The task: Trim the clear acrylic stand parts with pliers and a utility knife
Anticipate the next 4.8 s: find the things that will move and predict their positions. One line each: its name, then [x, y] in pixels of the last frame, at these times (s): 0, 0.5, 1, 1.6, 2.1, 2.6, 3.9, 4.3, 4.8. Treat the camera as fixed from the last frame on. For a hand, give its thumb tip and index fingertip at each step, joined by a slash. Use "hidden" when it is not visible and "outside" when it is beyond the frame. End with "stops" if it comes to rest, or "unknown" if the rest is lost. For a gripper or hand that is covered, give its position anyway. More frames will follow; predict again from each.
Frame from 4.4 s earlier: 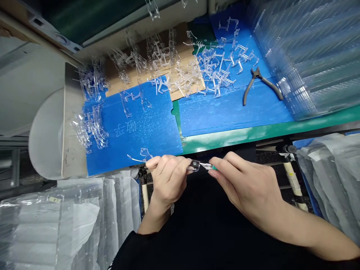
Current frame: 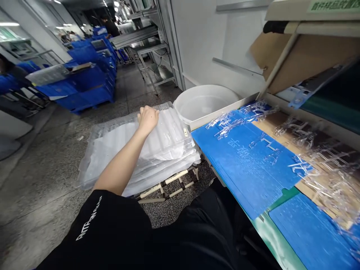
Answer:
grey cutting pliers: outside outside outside outside outside outside [319, 267] outside outside
clear acrylic stand part: hidden hidden hidden hidden [306, 201] [282, 224] [278, 222] [258, 199] [263, 193]
clear acrylic stand part: hidden hidden hidden outside outside outside outside [324, 260] [324, 260]
clear plastic runner sprue: hidden hidden hidden outside outside [341, 260] [324, 252] [308, 240] [308, 240]

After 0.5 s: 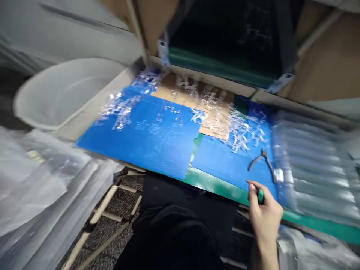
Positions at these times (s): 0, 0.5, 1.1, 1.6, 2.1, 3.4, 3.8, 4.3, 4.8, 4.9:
green utility knife: [260, 197] [243, 167] [243, 170] stops
grey cutting pliers: [263, 163] [263, 163] [266, 161] [273, 190] [207, 194] [209, 184] [214, 181] [236, 205] [244, 214] [239, 213]
clear acrylic stand part: hidden hidden hidden [202, 142] [196, 169] [200, 166] [189, 157] [189, 151] stops
clear acrylic stand part: hidden hidden [260, 101] [237, 131] [240, 167] [235, 173] [226, 166] [226, 166] [226, 166] [234, 161]
clear plastic runner sprue: hidden hidden [252, 101] [220, 142] [217, 168] [218, 166] [216, 162] [216, 162] [216, 163] [232, 165]
right hand: [251, 187]/[250, 185] [245, 171]/[245, 165] [253, 166]/[272, 164] [255, 189]/[252, 187] [200, 204]/[199, 203] [202, 193]/[204, 196] [206, 189]/[209, 190] [224, 213]/[223, 216] [229, 221]/[227, 222] [225, 220]/[224, 220]

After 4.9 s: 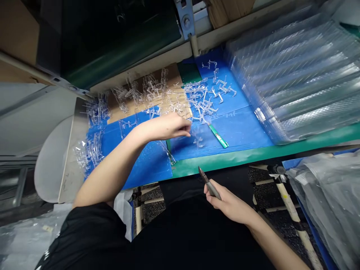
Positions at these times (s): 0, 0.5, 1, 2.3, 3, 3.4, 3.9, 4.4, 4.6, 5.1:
green utility knife: [218, 136] [218, 136] [218, 136] [218, 136] [207, 148] [195, 161] [190, 177] [191, 175] [198, 174] [189, 177]
grey cutting pliers: [209, 184] [189, 178] [186, 178] [236, 115] [238, 119] stops
clear acrylic stand part: [197, 135] [177, 157] [175, 158] [176, 155] [160, 153] [161, 167] [167, 166] [164, 163] [150, 161] [170, 178]
clear plastic runner sprue: [198, 140] [193, 153] [190, 155] hidden hidden hidden hidden hidden hidden hidden
left hand: [191, 138]/[185, 139] [172, 161]/[171, 167] [167, 162]/[167, 168] [165, 146]/[165, 153] [141, 162]/[152, 152] [135, 153]/[145, 156] [138, 148]/[142, 150] [127, 154]/[134, 156] [131, 172]/[141, 171] [161, 184]/[164, 181]
right hand: [205, 195]/[207, 195] [184, 190]/[186, 190] [179, 189]/[181, 189] [226, 122]/[239, 113] unknown

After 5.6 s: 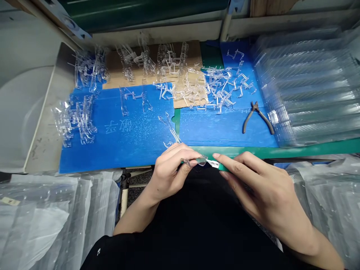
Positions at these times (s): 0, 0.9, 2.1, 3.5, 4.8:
green utility knife: [222, 167] hidden [220, 174] [221, 178] [244, 175]
clear acrylic stand part: [192, 160] [197, 164] [198, 171] [201, 174] [200, 165]
left hand: [197, 162]/[203, 160] [200, 168]/[205, 171] [198, 170]/[201, 181] [201, 172]/[203, 183] [199, 168]/[205, 170]
right hand: [227, 174]/[215, 156] [215, 166]/[212, 156] [219, 178]/[207, 168] [217, 185]/[210, 183] [207, 169]/[208, 173]

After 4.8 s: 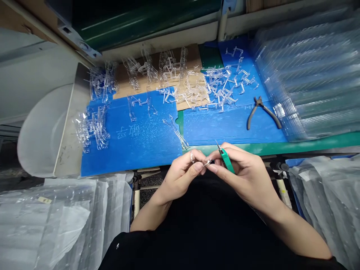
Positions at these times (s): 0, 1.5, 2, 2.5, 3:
green utility knife: [226, 160] [226, 157] [217, 170] [220, 169] [219, 165]
clear acrylic stand part: [201, 161] [184, 156] [175, 161] stops
left hand: [200, 164]/[207, 167] [190, 160]/[195, 156] [198, 168]/[197, 163] [201, 167]/[200, 161] [201, 165]/[199, 160]
right hand: [207, 164]/[209, 168] [225, 161]/[216, 157] [218, 173]/[211, 164] [220, 172]/[215, 165] [219, 166]/[216, 158]

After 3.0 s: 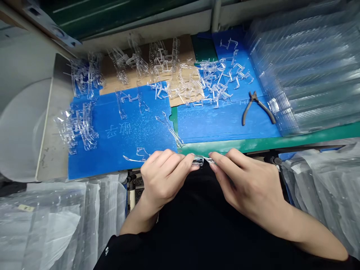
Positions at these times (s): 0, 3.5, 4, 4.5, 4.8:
green utility knife: [214, 163] hidden [208, 156] [208, 161] [208, 162]
clear acrylic stand part: [171, 130] [178, 139] [170, 151] [171, 153] [171, 155]
left hand: [195, 163]/[193, 159] [180, 143]/[188, 140] [182, 154]/[189, 150] [185, 158]/[191, 153] [184, 160]/[190, 157]
right hand: [214, 164]/[211, 156] [281, 155]/[273, 149] [210, 163]/[200, 151] [210, 166]/[200, 155] [211, 168]/[202, 156]

